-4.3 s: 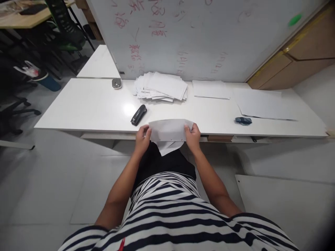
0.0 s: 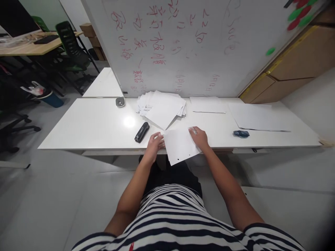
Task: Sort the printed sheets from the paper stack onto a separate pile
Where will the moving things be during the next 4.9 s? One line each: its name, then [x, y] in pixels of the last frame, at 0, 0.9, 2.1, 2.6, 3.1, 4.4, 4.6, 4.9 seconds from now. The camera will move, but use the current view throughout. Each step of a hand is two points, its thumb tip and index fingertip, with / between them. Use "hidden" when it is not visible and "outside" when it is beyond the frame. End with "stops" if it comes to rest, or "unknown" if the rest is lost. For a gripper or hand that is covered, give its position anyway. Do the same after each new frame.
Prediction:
black stapler: [142, 132] [142, 132] [146, 136] [147, 141] stops
white hole-punched sheets: [181, 145] [191, 131] [186, 152] [173, 152] [170, 151] stops
left hand: [160, 134]/[161, 133] [172, 134]/[173, 132] [147, 139]/[146, 134] [148, 143]/[148, 137] [151, 135]/[152, 127] [142, 136]/[143, 143] stops
right hand: [190, 130]/[190, 130] [203, 132]/[215, 113] [197, 156]/[195, 155] [185, 153]/[183, 153] [180, 151]/[180, 151] [183, 147]/[180, 144] stops

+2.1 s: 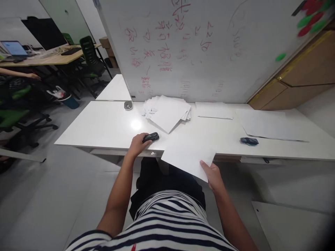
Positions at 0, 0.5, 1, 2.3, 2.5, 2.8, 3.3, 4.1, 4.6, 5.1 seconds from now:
white hole-punched sheets: [189, 156] [176, 155] [174, 154] [172, 152] [172, 153] [172, 152] [178, 154] [214, 112] stops
white printed sheets: [169, 115] [169, 115] [169, 115] [169, 115] [169, 115] [169, 115] [169, 115] [169, 115] [175, 101] [180, 107]
left hand: [151, 140]/[150, 135] [152, 144]/[152, 139] [155, 136]/[156, 129] [147, 137]/[147, 144] stops
right hand: [201, 161]/[199, 160] [187, 157]/[186, 157] [183, 154]/[183, 155] [186, 150]/[184, 148] [186, 151]/[184, 148] [186, 150]/[184, 148] [194, 151]/[192, 151] [186, 119]/[183, 111] [181, 108]/[178, 100] [169, 113]/[170, 109]

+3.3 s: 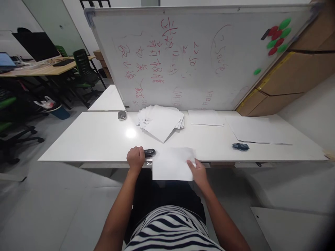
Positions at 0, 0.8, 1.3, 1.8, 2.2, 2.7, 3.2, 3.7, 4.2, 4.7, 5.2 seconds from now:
white hole-punched sheets: [174, 164] [205, 120] stops
white printed sheets: [163, 124] [163, 124] [168, 111] [173, 116] [173, 116] [173, 116] [174, 116] [171, 116] [180, 126] [186, 128] [180, 135]
left hand: [140, 149]/[141, 155] [141, 149]/[142, 155] [141, 149]/[142, 155] [141, 150]/[141, 155] [141, 149]/[141, 156] [141, 150]/[142, 156] [141, 150]/[141, 156] [141, 149]/[142, 155] [157, 143]/[141, 129] [179, 139]/[177, 136] [175, 140]/[173, 134]
right hand: [189, 160]/[187, 160] [179, 128]/[176, 120] [174, 118]/[171, 110] [163, 123]/[164, 118] [163, 124]/[164, 122] [164, 122]/[163, 121] [167, 124]/[165, 119] [163, 120]/[163, 119] [188, 130]/[187, 125] [192, 135]/[197, 126] [187, 138]/[196, 126]

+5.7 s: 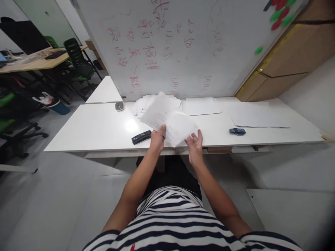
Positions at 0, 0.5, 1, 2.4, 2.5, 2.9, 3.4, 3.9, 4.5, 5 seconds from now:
white printed sheets: [170, 121] [192, 139] [175, 147] [191, 134] [199, 129] [201, 129] [201, 105] stops
left hand: [166, 123]/[164, 121] [157, 133]/[154, 127] [145, 134]/[143, 136] [143, 131]/[141, 137] stops
right hand: [189, 135]/[198, 126] [200, 147]/[199, 146] [189, 151]/[187, 150] [197, 140]/[197, 140] [207, 137]/[207, 135] [212, 133]/[213, 132] [206, 97]/[211, 100] [183, 105]/[183, 101] [169, 111]/[169, 108] [168, 112]/[168, 109]

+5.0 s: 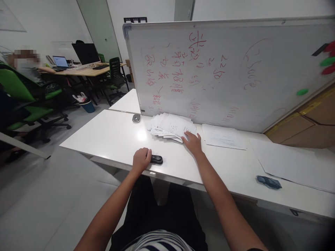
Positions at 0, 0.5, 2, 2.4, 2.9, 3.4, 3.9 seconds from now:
black stapler: [154, 159] [154, 159] [144, 154] [144, 154] [144, 154] [146, 153] [152, 158]
white printed sheets: [181, 128] [181, 126] [177, 163] [179, 157] [180, 160] [190, 176] [182, 177]
left hand: [150, 150]/[147, 157] [150, 150]/[148, 157] [163, 156]/[164, 156] [163, 155]/[162, 150] [166, 159]/[166, 153] [153, 155]/[150, 147] [154, 160]/[156, 153]
right hand: [183, 137]/[184, 133] [185, 135]/[184, 134] [198, 161]/[199, 155] [201, 157]/[205, 152] [195, 162]/[196, 159] [206, 188]/[206, 184] [200, 184]/[200, 178]

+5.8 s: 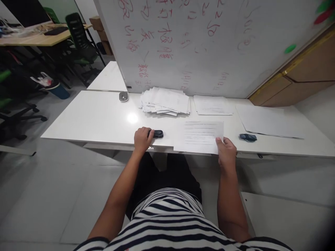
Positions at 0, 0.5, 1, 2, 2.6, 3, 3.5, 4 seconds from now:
black stapler: [154, 134] [154, 135] [153, 135] [153, 135] [149, 132] [148, 134] [145, 135] [145, 135]
white printed sheets: [200, 137] [215, 102] [213, 107] stops
white paper sheets: [171, 100] [171, 100] [171, 100] [171, 101] [191, 98] [182, 134] [191, 142] [187, 138]
left hand: [153, 132]/[152, 132] [152, 132]/[151, 133] [151, 131]/[150, 133] [151, 131]/[150, 133] [148, 130]/[147, 131] [158, 135]/[152, 127] [172, 137]/[168, 143] [166, 137]/[168, 135]
right hand: [217, 137]/[216, 136] [228, 101]/[237, 96] [193, 104]/[193, 100] [181, 112]/[178, 110] [196, 110]/[194, 111] [199, 132]/[199, 132] [207, 137]/[217, 129] [204, 134]/[208, 130]

